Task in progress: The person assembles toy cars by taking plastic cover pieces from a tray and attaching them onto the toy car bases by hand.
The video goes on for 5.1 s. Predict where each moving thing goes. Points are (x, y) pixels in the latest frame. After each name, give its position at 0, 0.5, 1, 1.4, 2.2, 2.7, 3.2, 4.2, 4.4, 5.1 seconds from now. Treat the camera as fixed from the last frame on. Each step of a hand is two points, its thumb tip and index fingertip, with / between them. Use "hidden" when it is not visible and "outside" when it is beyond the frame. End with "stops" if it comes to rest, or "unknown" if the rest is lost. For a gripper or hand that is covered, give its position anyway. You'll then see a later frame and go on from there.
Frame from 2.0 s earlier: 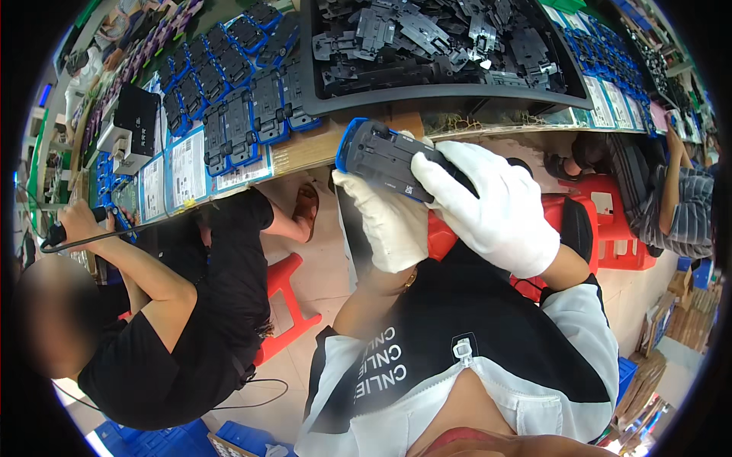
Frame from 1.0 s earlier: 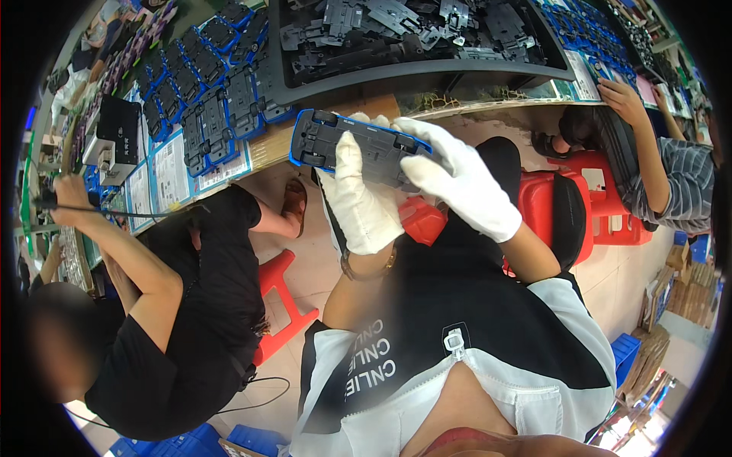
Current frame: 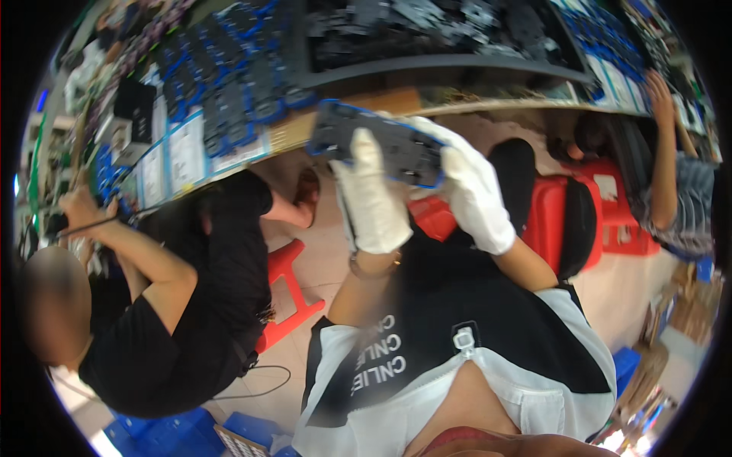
blue toy car body: (376, 144) (167, 157) hidden hidden hidden hidden hidden hidden hidden hidden
black plastic cover plate: (379, 144) (167, 156) hidden hidden hidden hidden hidden hidden hidden hidden
blue toy car body: hidden hidden (598, 82) (598, 80) (421, 120) (405, 134) (385, 134) (404, 133) (405, 132) (406, 125)
black plastic cover plate: hidden hidden hidden hidden hidden hidden hidden hidden (453, 32) (409, 117)
left hand: (359, 139)/(360, 117) (156, 147)/(153, 145) (159, 112)/(159, 113) (151, 119)/(148, 110) (352, 115)/(400, 88) (335, 126)/(389, 104) (331, 120)/(380, 97) (331, 130)/(385, 99) (332, 130)/(386, 99) (346, 152)/(354, 121)
right hand: (442, 153)/(420, 128) (570, 133)/(559, 114) (596, 115)/(614, 107) (591, 91)/(617, 78) (507, 32)/(517, 35) (468, 1)/(494, 17) (424, 25)/(435, 17) (463, 54)/(449, 32) (464, 44)/(452, 21) (411, 153)/(416, 112)

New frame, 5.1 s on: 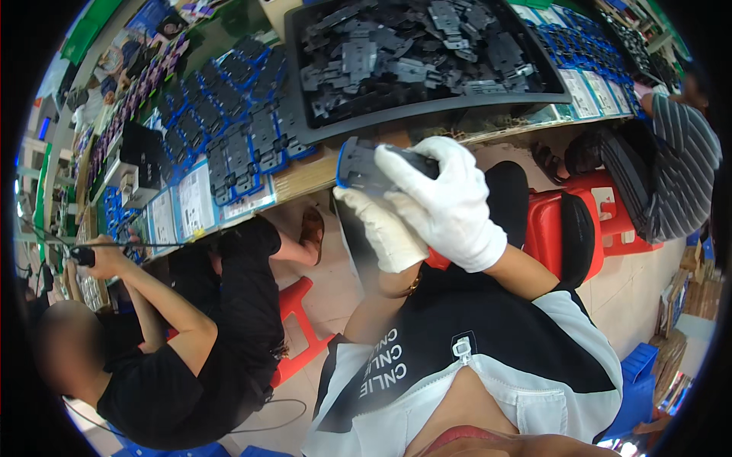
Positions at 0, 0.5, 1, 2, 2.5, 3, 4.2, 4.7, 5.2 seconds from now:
blue toy car body: (387, 171) (361, 176) (385, 190) (374, 199) (376, 208) (377, 203) (392, 200) (383, 199) (381, 192)
black plastic cover plate: (387, 167) (364, 173) (387, 191) (375, 199) (376, 211) (377, 205) (392, 202) (383, 201) (382, 191)
left hand: (334, 203)/(338, 174) (348, 175)/(363, 153) (357, 186)/(359, 163) (350, 199)/(344, 178) (367, 212)/(351, 183) (371, 201)/(359, 178) (361, 192)/(366, 172) (363, 190)/(354, 174) (348, 188)/(349, 172)
right hand: (392, 199)/(391, 163) (390, 195)/(387, 168) (417, 189)/(401, 168) (406, 211)/(400, 166) (418, 207)/(404, 179) (407, 207)/(397, 180) (406, 209)/(406, 179) (413, 204)/(410, 173) (434, 181)/(410, 173)

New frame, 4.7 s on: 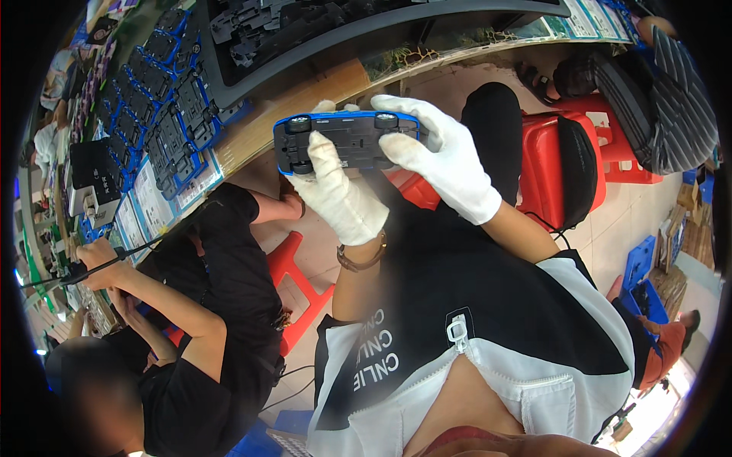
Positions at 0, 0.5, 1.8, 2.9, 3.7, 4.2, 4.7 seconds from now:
blue toy car body: (347, 142) (343, 132) (323, 161) (332, 186) (148, 245) hidden hidden
black plastic cover plate: (347, 144) (343, 131) (322, 164) (333, 187) (147, 246) hidden hidden
left hand: (316, 135)/(305, 116) (296, 136)/(300, 114) (331, 156)/(311, 133) (332, 175)/(313, 149) (148, 233)/(146, 215) (156, 161)/(155, 158) (151, 241)/(148, 232)
right hand: (386, 143)/(379, 103) (411, 109)/(379, 102) (362, 150)/(357, 120) (353, 182)/(336, 151) (420, 116)/(401, 105) (517, 43)/(502, 31) (597, 16)/(606, 13)

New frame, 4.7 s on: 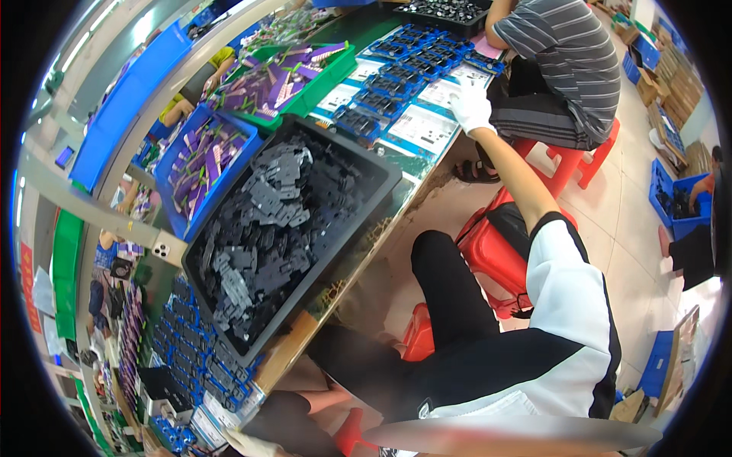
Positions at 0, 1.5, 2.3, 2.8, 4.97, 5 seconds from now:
blue toy car body: hidden (355, 293) (299, 367) (295, 362) stops
left hand: (228, 432)/(224, 427) (340, 315)/(347, 276) (273, 390)/(283, 356) (269, 384)/(281, 350) (265, 378)/(277, 344) (265, 378)/(277, 344)
right hand: (455, 96)/(460, 81) (381, 315)/(352, 251) (256, 260)/(247, 241) (265, 244)/(239, 233) (290, 241)/(276, 219) (291, 242)/(278, 219)

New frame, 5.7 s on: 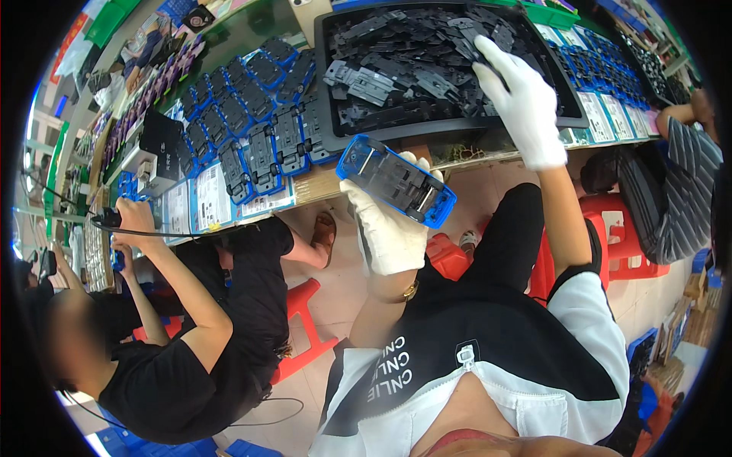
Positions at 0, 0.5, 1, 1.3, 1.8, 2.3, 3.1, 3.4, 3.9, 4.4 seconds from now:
blue toy car body: (396, 181) (401, 178) (403, 182) (405, 185) (393, 188) (380, 188) hidden hidden hidden hidden
black plastic cover plate: (485, 59) (403, 175) (404, 183) (406, 187) (395, 189) (379, 190) hidden hidden hidden hidden
left hand: (337, 186)/(383, 152) (356, 187)/(391, 153) (387, 179)/(400, 155) (378, 179)/(391, 155) (373, 183)/(376, 165) (352, 191)/(355, 168) (209, 191)/(208, 184) (210, 202)/(203, 194) (278, 199)/(278, 185) (443, 148)/(469, 129)
right hand: (479, 79)/(480, 50) (424, 213)/(409, 175) (450, 200)/(442, 161) (438, 212)/(436, 169) (432, 210)/(426, 170) (425, 210)/(418, 169) (568, 141)/(572, 126) (619, 117)/(626, 112) (608, 95)/(610, 96) (611, 118)/(614, 109)

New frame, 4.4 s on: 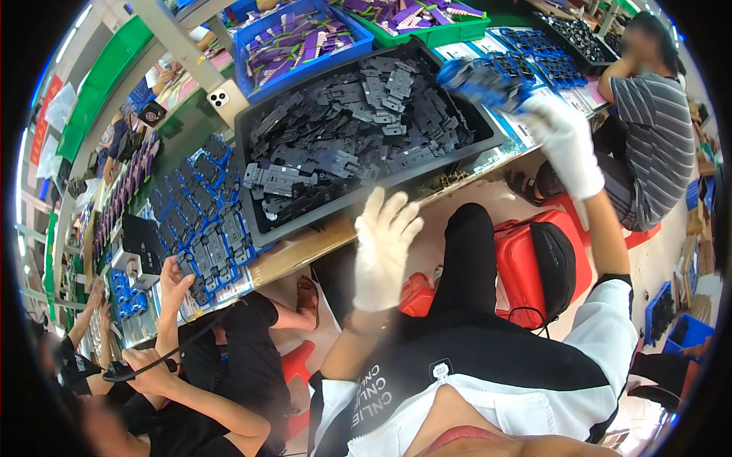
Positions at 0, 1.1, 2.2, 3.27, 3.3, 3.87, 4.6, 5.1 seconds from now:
blue toy car body: (486, 83) (310, 252) (312, 258) (303, 256) (302, 255) (296, 265) (291, 272) (283, 280)
black plastic cover plate: hidden hidden (321, 125) (305, 256) (304, 255) (298, 266) (293, 272) (285, 279)
left hand: (347, 221)/(376, 192) (266, 265)/(294, 232) (266, 277)/(295, 235) (279, 257)/(292, 234) (279, 257)/(292, 235) (275, 271)/(279, 250) (272, 274)/(270, 261) (266, 282)/(270, 260)
right hand: (526, 125)/(528, 113) (393, 80)/(413, 78) (359, 160)/(341, 132) (344, 254)/(333, 219) (341, 261)/(335, 224) (326, 285)/(323, 242) (322, 282)/(317, 243) (322, 273)/(310, 252)

